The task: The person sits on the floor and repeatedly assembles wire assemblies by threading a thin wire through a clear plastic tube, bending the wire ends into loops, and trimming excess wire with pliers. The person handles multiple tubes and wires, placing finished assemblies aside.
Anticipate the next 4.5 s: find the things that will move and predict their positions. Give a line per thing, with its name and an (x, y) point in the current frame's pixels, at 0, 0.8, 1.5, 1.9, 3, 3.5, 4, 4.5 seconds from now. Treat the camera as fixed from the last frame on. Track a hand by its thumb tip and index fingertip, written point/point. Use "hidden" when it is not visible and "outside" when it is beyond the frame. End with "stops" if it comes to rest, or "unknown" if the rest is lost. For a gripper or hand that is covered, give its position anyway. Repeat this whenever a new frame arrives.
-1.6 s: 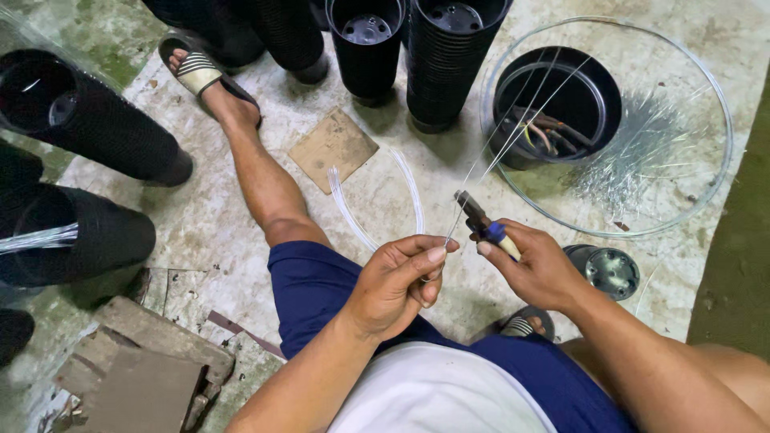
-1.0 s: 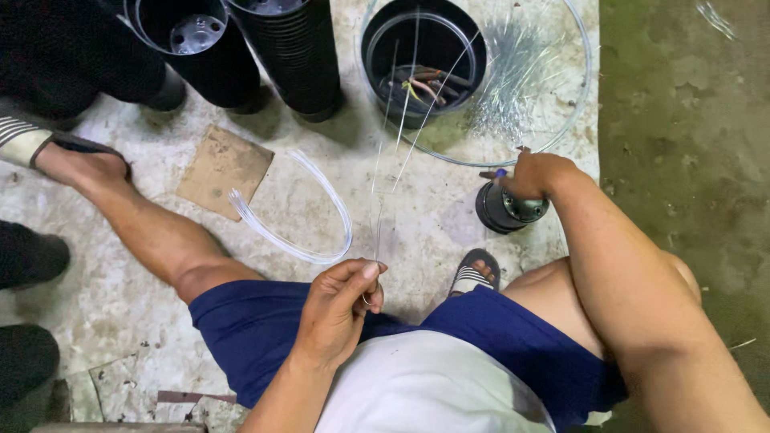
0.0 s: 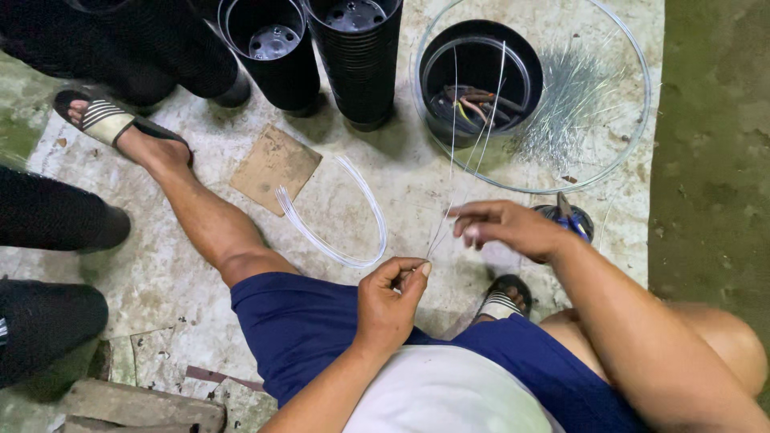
thin wire assembly with looped end: (457, 180) (450, 173) (636, 50) hidden hidden hidden hidden hidden
U-shaped bundle of silvery strands: (362, 266) (362, 266) (362, 266) (362, 266) (376, 267) (431, 248) (422, 247) (421, 236)
left hand: (427, 271)/(427, 268) (424, 268)/(425, 269) (413, 271)/(410, 255) (386, 273)/(379, 259) (380, 262)/(382, 259) (436, 251)/(440, 246) (432, 250)/(434, 250) (473, 217)/(474, 208)
right hand: (473, 236)/(454, 218) (430, 230)/(420, 229) (603, 95)/(593, 105) (590, 133)/(609, 127) (619, 287)/(616, 237) (622, 348)/(628, 296) (632, 314)/(624, 257) (572, 267)/(576, 247)

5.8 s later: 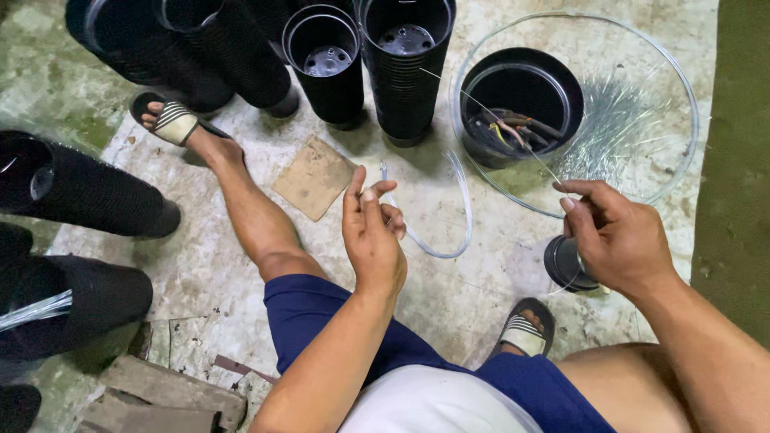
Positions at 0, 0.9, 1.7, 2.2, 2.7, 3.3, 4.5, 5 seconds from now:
long thin silver wire: (547, 171) (460, 202) (458, 219) (452, 219) (491, 225) (483, 232) (438, 254) (449, 245)
left hand: (368, 194)/(364, 169) (370, 185)/(382, 170) (372, 181)/(386, 167) (431, 198)/(447, 188) (484, 236)/(493, 224) (468, 239)/(481, 235) (395, 183)/(406, 192) (390, 177)/(399, 182)
right hand: (566, 205)/(558, 189) (516, 242)/(509, 221) (505, 259)/(490, 238) (473, 274)/(469, 252) (501, 223)/(502, 207) (490, 228)/(492, 217) (444, 270)/(443, 262) (475, 260)/(477, 257)

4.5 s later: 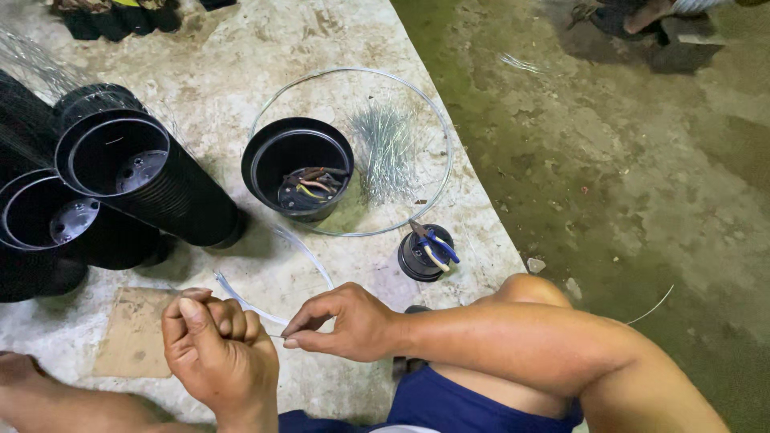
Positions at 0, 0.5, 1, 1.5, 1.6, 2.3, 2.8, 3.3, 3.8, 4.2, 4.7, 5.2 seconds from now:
long thin silver wire: (277, 337) (277, 325) (277, 324) (287, 327) (288, 328) (286, 323) (261, 271) (315, 284) (305, 273) (306, 274) (310, 276) (312, 278)
left hand: (187, 303)/(206, 303) (176, 301)/(192, 299) (99, 370)/(126, 364) (75, 395)/(104, 391) (69, 399)/(97, 392) (72, 385)/(105, 374) (297, 316)/(278, 306) (340, 283)/(344, 276) (334, 280)/(339, 277) (336, 285)/(340, 281) (338, 286)/(341, 288) (339, 292)/(340, 305)
right hand: (294, 345)/(292, 337) (311, 321)/(313, 316) (368, 299)/(371, 289) (386, 300)/(388, 288) (386, 301)/(388, 288) (384, 292)/(388, 287) (363, 262)/(367, 259) (355, 285)/(355, 279) (359, 278)/(353, 281) (360, 279)/(361, 284) (360, 281)/(360, 282) (354, 298)/(350, 290)

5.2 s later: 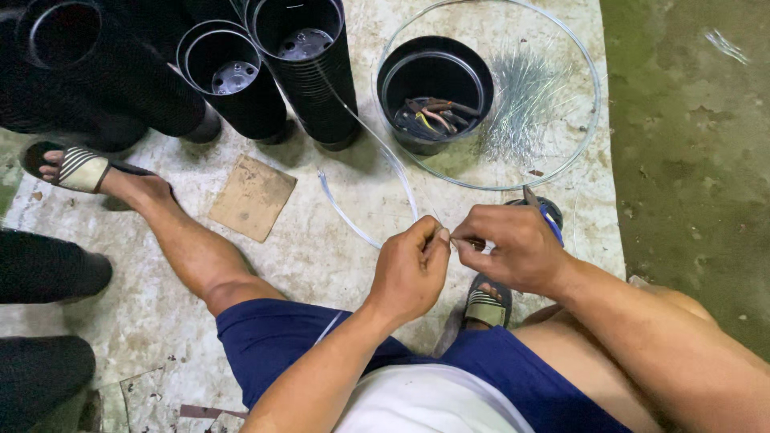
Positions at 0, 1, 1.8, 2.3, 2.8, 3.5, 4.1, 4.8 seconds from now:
long thin silver wire: (421, 214) (433, 214) (431, 219) (444, 222) (450, 242) (461, 252) (491, 211) (430, 261)
left hand: (441, 237)/(436, 250) (444, 252)/(441, 264) (452, 253)/(449, 251) (452, 251)/(452, 270) (448, 253)/(452, 228) (455, 259)/(462, 266) (380, 275)/(384, 269) (438, 214)/(440, 203)
right hand: (458, 249)/(456, 240) (463, 258)/(461, 253) (467, 251)/(465, 255) (464, 263)/(464, 253) (465, 250)/(468, 242) (465, 233)/(494, 245) (580, 154)/(597, 169) (447, 211)/(445, 216)

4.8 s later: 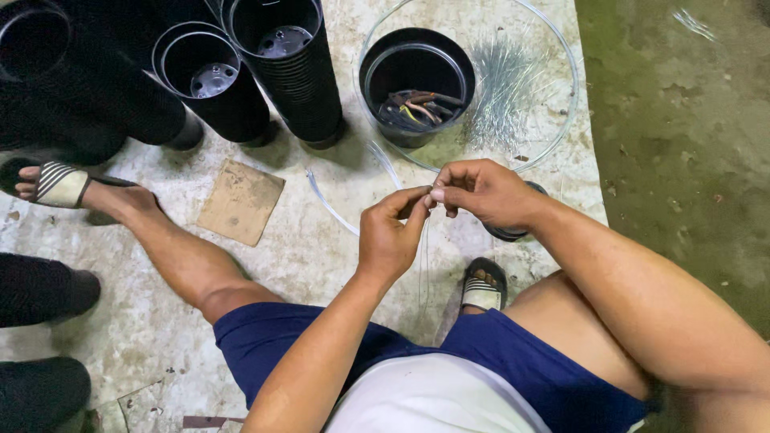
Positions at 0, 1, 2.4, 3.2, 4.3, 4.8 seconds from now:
long thin silver wire: (425, 247) (403, 209) (381, 190) (383, 197) (384, 175) (379, 200)
short silver tie wire: hidden hidden (419, 171) (391, 188) (401, 162) (393, 187)
left hand: (430, 200)/(431, 188) (402, 197)/(413, 196) (375, 184)/(379, 179) (374, 193)/(377, 187) (376, 188)/(374, 169) (375, 209)/(373, 200)
right hand: (438, 197)/(437, 202) (488, 123)/(486, 112) (444, 154)/(450, 149) (402, 189)/(397, 187) (413, 157)/(409, 160) (419, 171)/(409, 179)

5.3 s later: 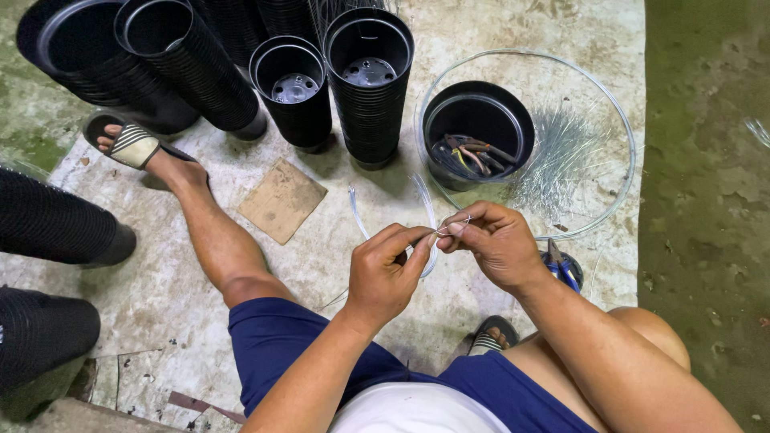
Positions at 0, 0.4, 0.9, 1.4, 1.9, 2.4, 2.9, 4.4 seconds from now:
long thin silver wire: (433, 236) (434, 238) (435, 240) (434, 242) (440, 236) (433, 237) (437, 267) (434, 269)
short silver tie wire: (449, 226) (447, 232) (446, 235) (444, 236) (446, 234) (438, 236) (446, 264) (443, 263)
left hand: (429, 240)/(431, 231) (429, 245)/(432, 235) (432, 248)/(434, 238) (433, 248)/(435, 241) (434, 239)/(439, 238) (431, 234)/(428, 232) (436, 276)/(438, 271) (434, 278)/(435, 273)
right hand: (458, 227)/(453, 223) (454, 232)/(447, 231) (452, 235)/(449, 235) (452, 238)/(448, 237) (454, 241)/(454, 232) (442, 244)/(440, 235) (454, 262)/(451, 256) (449, 258)/(452, 257)

